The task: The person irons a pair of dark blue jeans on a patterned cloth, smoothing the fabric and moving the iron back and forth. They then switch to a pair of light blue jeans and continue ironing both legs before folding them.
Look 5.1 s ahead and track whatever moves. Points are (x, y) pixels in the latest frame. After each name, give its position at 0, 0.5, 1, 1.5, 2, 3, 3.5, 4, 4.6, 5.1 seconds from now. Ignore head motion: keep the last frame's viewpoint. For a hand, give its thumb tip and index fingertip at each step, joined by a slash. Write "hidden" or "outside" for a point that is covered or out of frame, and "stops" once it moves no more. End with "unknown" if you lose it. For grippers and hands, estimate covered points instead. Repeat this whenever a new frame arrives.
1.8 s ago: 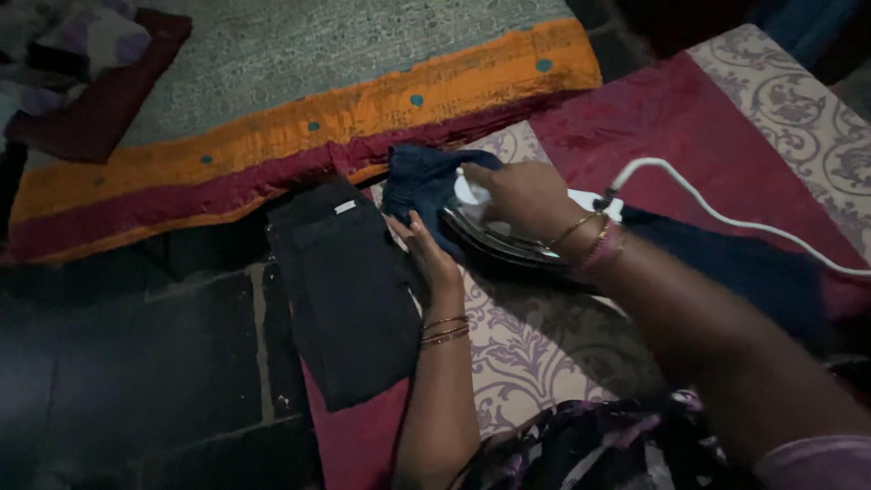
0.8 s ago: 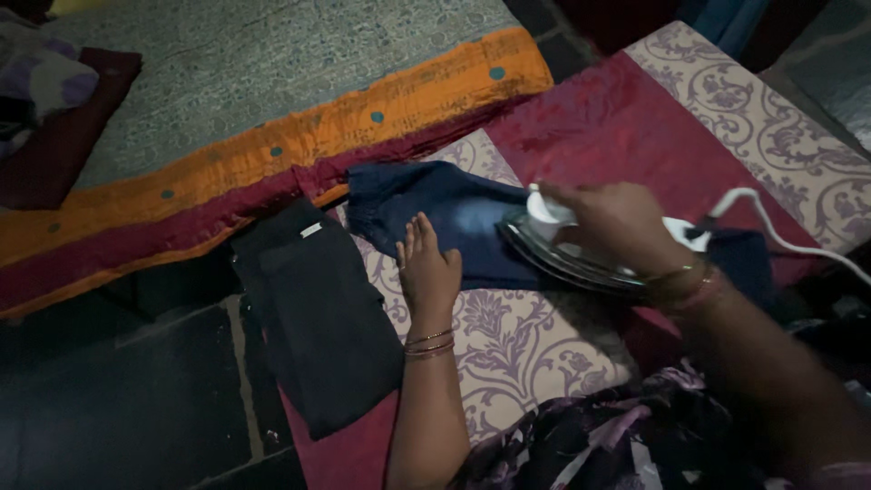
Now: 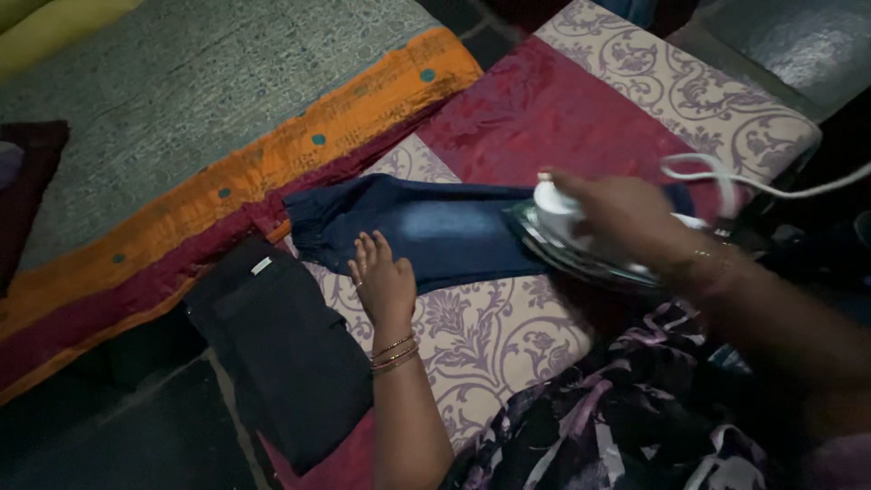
white electric iron: (599, 242) (566, 226) (460, 217) (628, 241) (597, 227) (426, 181) (473, 189) (611, 206) (552, 227) (439, 244)
left hand: (397, 259)/(372, 231) (449, 256)/(400, 226) (444, 272)/(380, 226) (459, 268)/(383, 229) (453, 259)/(392, 220) (454, 272)/(385, 228) (454, 270)/(386, 227) (449, 268)/(382, 224) (366, 248)/(356, 222) (311, 288)/(315, 249)
right hand: (576, 210)/(550, 179) (542, 218)/(512, 173) (429, 196)/(403, 164) (609, 208)/(588, 170) (580, 210)/(552, 162) (395, 165)/(375, 149) (451, 184)/(421, 143) (597, 202)/(564, 148) (532, 236)/(489, 196) (421, 248)/(373, 213)

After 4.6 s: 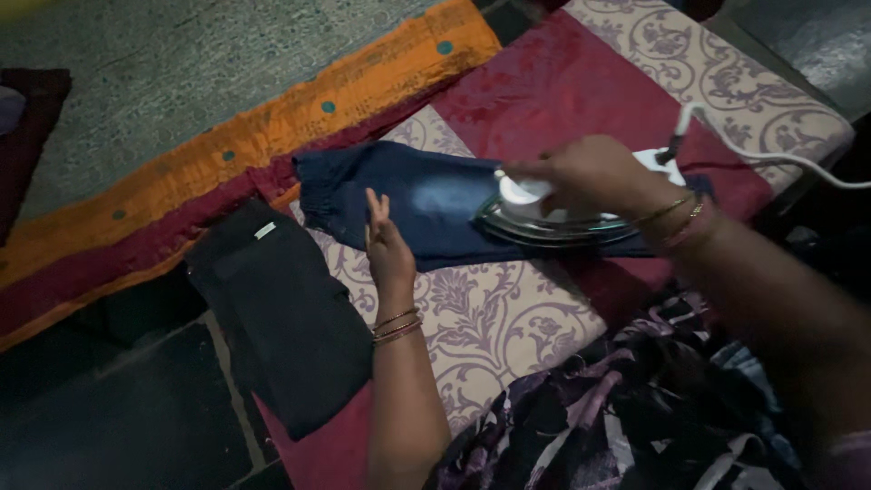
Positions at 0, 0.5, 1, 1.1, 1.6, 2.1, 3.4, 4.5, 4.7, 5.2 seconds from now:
white electric iron: (572, 204) (456, 216) (607, 226) (645, 225) (705, 138) (682, 42) stops
dark blue jeans: (463, 207) (463, 207) (463, 207) (463, 207) (463, 207) (463, 207) (579, 225) (472, 233) (470, 237) (475, 287)
left hand: (379, 217)/(368, 192) (320, 255)/(324, 218) (426, 215)/(392, 191) (437, 221)/(400, 194) (437, 218)/(403, 195) (432, 225)/(402, 200) (540, 268)/(510, 205) (550, 325)/(532, 326) (540, 316)/(530, 318) (544, 325)/(535, 316)
right hand: (549, 214)/(508, 170) (436, 219)/(390, 180) (586, 224)/(549, 174) (626, 230)/(589, 176) (701, 138)/(734, 51) (683, 64)/(768, 34) (742, 188)/(738, 166) (403, 247)/(375, 212) (409, 242)/(384, 213) (587, 296)/(539, 228)

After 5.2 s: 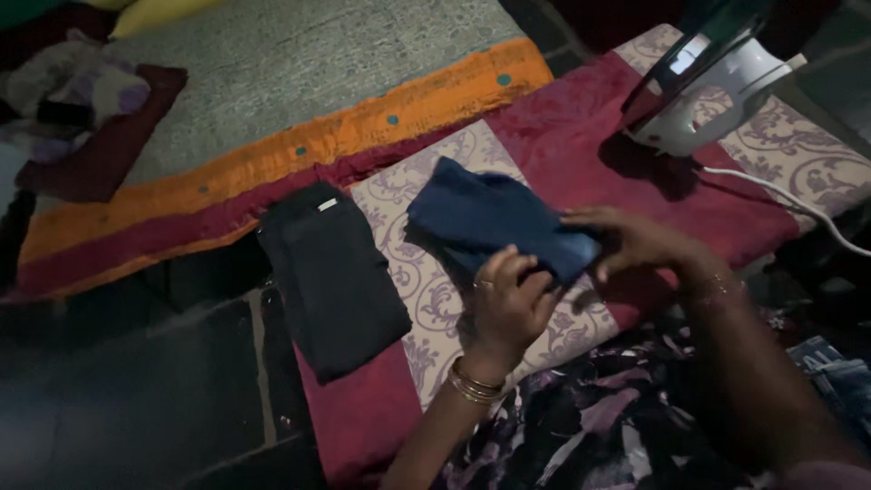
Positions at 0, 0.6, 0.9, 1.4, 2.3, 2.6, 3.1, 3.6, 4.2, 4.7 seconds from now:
dark blue jeans: (497, 225) (447, 256) (282, 105) (342, 254) hidden hidden (334, 292) stops
light blue jeans: (833, 370) hidden hidden hidden outside outside (623, 389) (486, 245) (516, 207) (526, 206)
left hand: (552, 288)/(545, 279) (360, 190)/(362, 193) (231, 207)/(220, 176) (332, 343)/(328, 324) outside/(850, 398) (835, 427)/(841, 364) (652, 330)/(638, 293) (462, 257)/(446, 232) (420, 204)/(412, 200) (517, 275)/(525, 267)
right hand: (596, 286)/(559, 222) (487, 172)/(475, 149) (371, 160)/(345, 128) (416, 309)/(394, 301) outside outside (794, 333)/(766, 299) (595, 323)/(612, 224) (599, 219)/(610, 163) (640, 255)/(628, 225)

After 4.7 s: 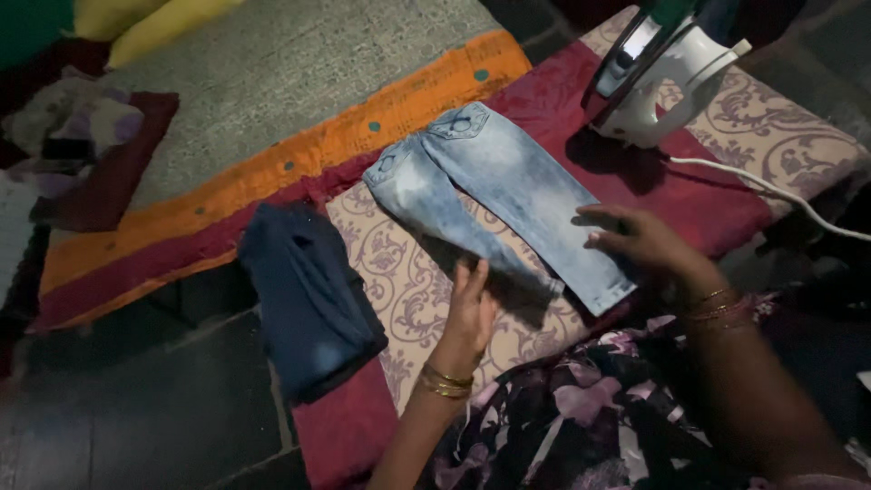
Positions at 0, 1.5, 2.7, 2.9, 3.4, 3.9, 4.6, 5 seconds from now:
light blue jeans: (490, 197) (481, 191) (483, 181) (484, 178) (481, 172) (470, 187) (480, 184) (479, 172)
left hand: (476, 267)/(486, 258) (431, 419)/(419, 376) (461, 185)/(439, 155) (453, 166)/(426, 143) (467, 234)/(438, 201) (475, 404)/(449, 328) (509, 369)/(497, 329) (522, 373)/(509, 337)
right hand: (589, 236)/(578, 208) (718, 230)/(715, 216) (659, 227)/(657, 218) (651, 234)/(641, 224) (637, 242)/(637, 219) (637, 266)/(643, 233) (648, 260)/(634, 239) (681, 256)/(702, 233)

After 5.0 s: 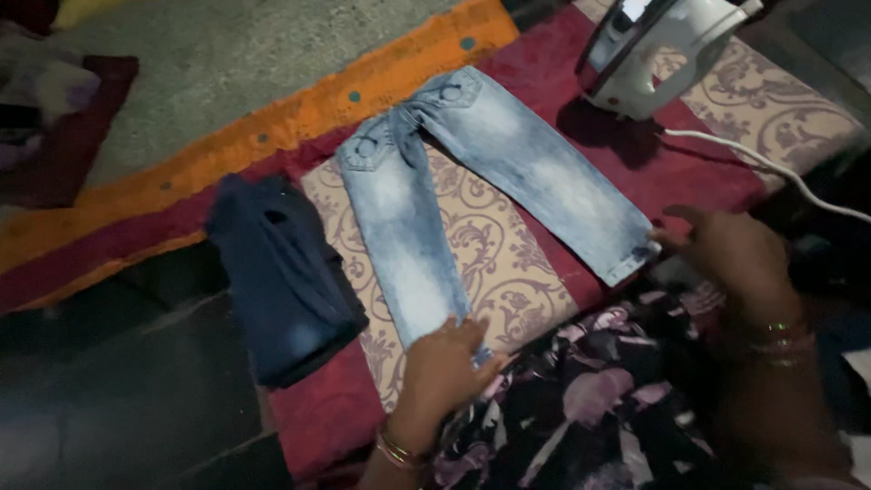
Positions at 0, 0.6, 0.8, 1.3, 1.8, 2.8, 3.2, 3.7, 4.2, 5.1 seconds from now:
white electric iron: (656, 52) (639, 49) (646, 57) (597, 212) (482, 145) (576, 209) (510, 129) (511, 145) (491, 164) (525, 192)
left hand: (496, 357)/(484, 320) (566, 281)/(567, 258) (555, 277)/(546, 267) (559, 313)/(544, 306) (551, 331)/(546, 322) (527, 285)/(510, 229) (532, 295)/(517, 243) (527, 295)/(514, 241) (526, 300)/(511, 249) (523, 292)/(489, 240)
right hand: (659, 238)/(679, 214) (643, 81)/(713, 31) (655, 61)/(686, 34) (572, 201)/(597, 151) (448, 129)/(460, 96) (557, 191)/(562, 146) (485, 110)/(492, 77) (488, 125)/(491, 84) (460, 154)/(457, 113) (504, 177)/(505, 136)

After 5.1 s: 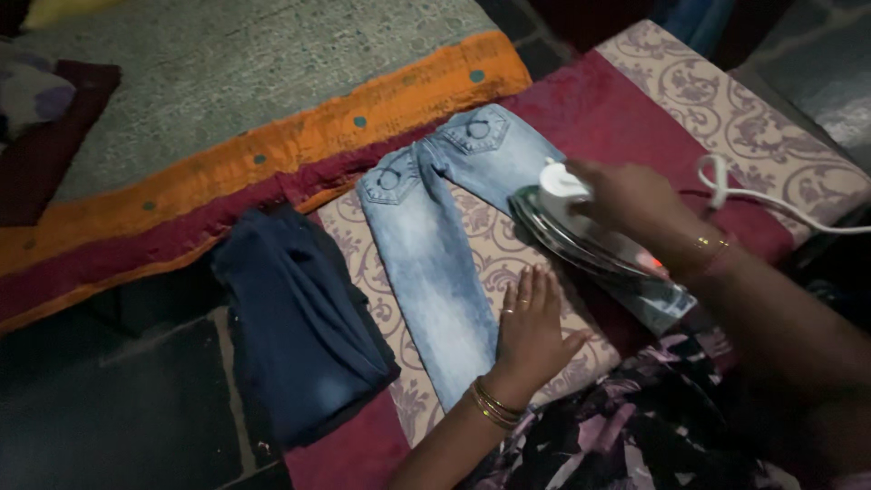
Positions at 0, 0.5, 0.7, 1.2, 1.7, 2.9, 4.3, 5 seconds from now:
white electric iron: (592, 229) (649, 263) (597, 230) (506, 163) (608, 204) (484, 362) (422, 238) (462, 266)
left hand: (586, 334)/(547, 275) (588, 329)/(547, 272) (590, 336)/(550, 280) (587, 357)/(561, 322) (578, 313)/(562, 274) (325, 431)/(312, 411) (514, 415)/(491, 415) (515, 380)/(494, 362)
right hand: (574, 212)/(573, 168) (634, 254)/(640, 201) (579, 218)/(583, 166) (483, 146)/(482, 109) (591, 193)/(597, 145) (474, 358)/(413, 341) (388, 222)/(391, 187) (440, 241)/(433, 188)

